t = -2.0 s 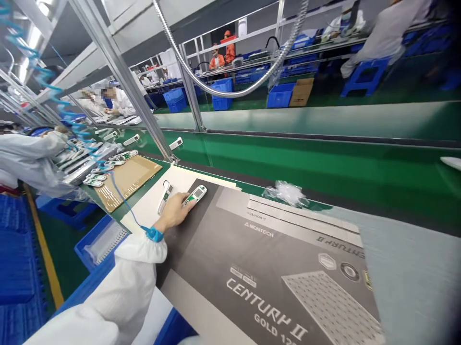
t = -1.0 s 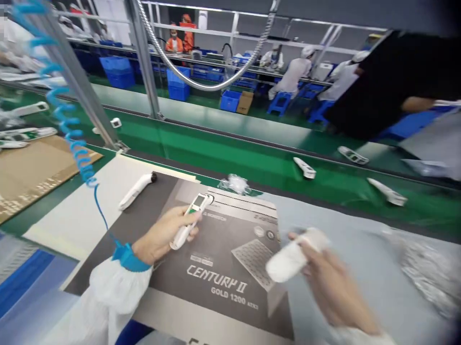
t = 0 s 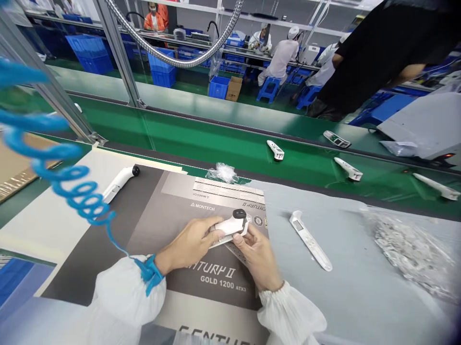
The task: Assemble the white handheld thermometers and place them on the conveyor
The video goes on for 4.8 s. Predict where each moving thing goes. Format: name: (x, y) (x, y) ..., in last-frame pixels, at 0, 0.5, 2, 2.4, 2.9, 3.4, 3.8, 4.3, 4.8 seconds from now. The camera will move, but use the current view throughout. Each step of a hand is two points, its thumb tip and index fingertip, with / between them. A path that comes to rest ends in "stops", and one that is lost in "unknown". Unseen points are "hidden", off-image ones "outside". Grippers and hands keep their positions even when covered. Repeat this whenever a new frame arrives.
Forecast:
white thermometer with black tip: (228, 227) (237, 241) (145, 125) stops
white thermometer with black tip: (275, 149) (275, 149) (225, 148) (212, 191) (185, 188) (189, 198) (228, 208) (231, 209) (231, 213)
white plastic thermometer cover: (310, 241) (310, 241) (310, 241) (310, 241) (310, 241) (309, 236) (283, 225) (240, 215) (238, 218)
left hand: (226, 231)/(233, 228) (234, 257)/(223, 243) (203, 158)/(202, 148) (216, 201)/(218, 198) (194, 189)/(193, 197) (196, 196)/(197, 201) (230, 216)/(230, 204) (233, 219)/(229, 211) (234, 222)/(231, 214)
right hand: (233, 233)/(231, 220) (257, 212)/(242, 228) (238, 153)/(236, 144) (226, 188)/(222, 186) (223, 161)/(224, 162) (300, 228)/(309, 228) (278, 212)/(277, 208) (238, 214)/(237, 206) (241, 213)/(238, 206)

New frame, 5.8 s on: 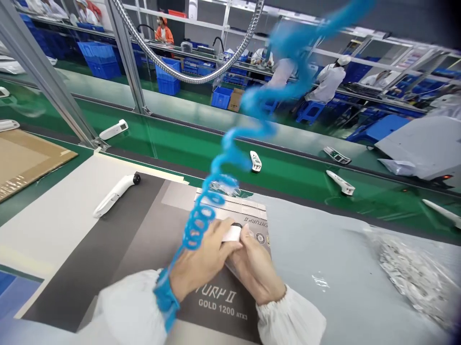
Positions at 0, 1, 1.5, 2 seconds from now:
white thermometer with black tip: (229, 233) (175, 141) stops
white thermometer with exposed circuit board: (256, 161) (186, 184) (179, 176) (172, 168)
white thermometer with black tip: (341, 183) (341, 183) (321, 169) (268, 154)
left hand: (234, 241)/(234, 226) (173, 202)/(184, 200) unknown
right hand: (245, 222)/(228, 222) (205, 202)/(191, 187) (310, 183)/(313, 177) (271, 165)/(263, 157)

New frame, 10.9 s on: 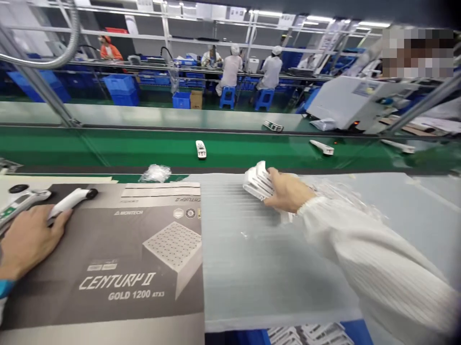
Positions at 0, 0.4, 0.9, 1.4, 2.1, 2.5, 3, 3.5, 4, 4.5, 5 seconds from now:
white thermometer with black tip: (71, 201) (70, 200) (41, 195) (27, 205) stops
white thermometer with black tip: (201, 149) (201, 149) (201, 149) (179, 163) (156, 233) (134, 223) (116, 215) (92, 225) (93, 226) (128, 220) (157, 234)
stack of white plastic covers: (265, 188) (245, 192) stops
white plastic thermometer cover: hidden hidden hidden hidden hidden hidden hidden hidden (236, 200) (148, 239) (154, 243)
left hand: (71, 208)/(62, 215) (66, 209)/(65, 209) (48, 213)/(50, 202) (104, 233)/(113, 219) (109, 228)/(117, 237) (100, 222)/(111, 225) (88, 215)/(99, 218) (69, 213)/(88, 222) (82, 216)/(99, 222) (119, 230)/(130, 216) (145, 245)/(152, 232)
right hand: (269, 202)/(268, 181) (220, 162)/(222, 156) (188, 149)/(192, 155) (170, 167)/(163, 161) (135, 212)/(138, 206) (118, 218)/(119, 224) (118, 194)/(121, 202) (199, 173)/(202, 174) (234, 210)/(238, 210) (164, 251)/(173, 210) (163, 243)/(171, 219)

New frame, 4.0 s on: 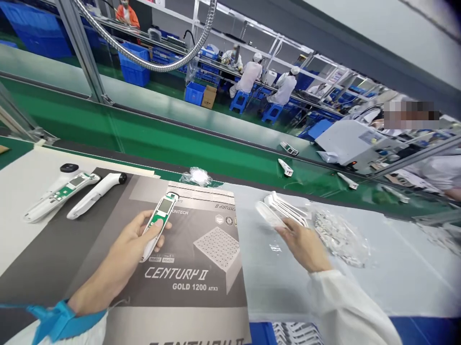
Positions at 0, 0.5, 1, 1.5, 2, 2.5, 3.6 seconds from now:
white thermometer with black tip: (96, 195) (96, 195) (96, 195) (96, 195) (96, 195) (96, 195) (179, 228)
white thermometer with black tip: (159, 223) (190, 223) (212, 237) (209, 241) (189, 233) (125, 143) (50, 124)
white plastic thermometer cover: (272, 217) (202, 241) (208, 245) hidden hidden hidden hidden
left hand: (167, 218)/(167, 221) (188, 232)/(192, 219) (201, 246)/(205, 235) (203, 256)/(195, 251) (199, 243)/(200, 224) (136, 142)/(133, 144) (187, 239)/(186, 257)
right hand: (273, 225)/(271, 225) (219, 254)/(222, 217) (216, 246)/(218, 224) (230, 212)/(213, 226) (213, 220)/(194, 223) (208, 234)/(209, 226) (195, 222)/(193, 222)

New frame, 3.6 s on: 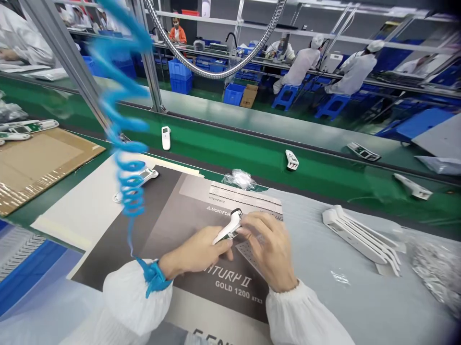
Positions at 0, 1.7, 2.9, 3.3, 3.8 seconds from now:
white thermometer with black tip: (228, 228) (212, 234) (224, 213) (244, 228) (241, 231)
left hand: (234, 241)/(232, 258) (217, 218)/(223, 240) (220, 221)/(224, 210) (239, 240)/(240, 223) (248, 236)/(246, 219)

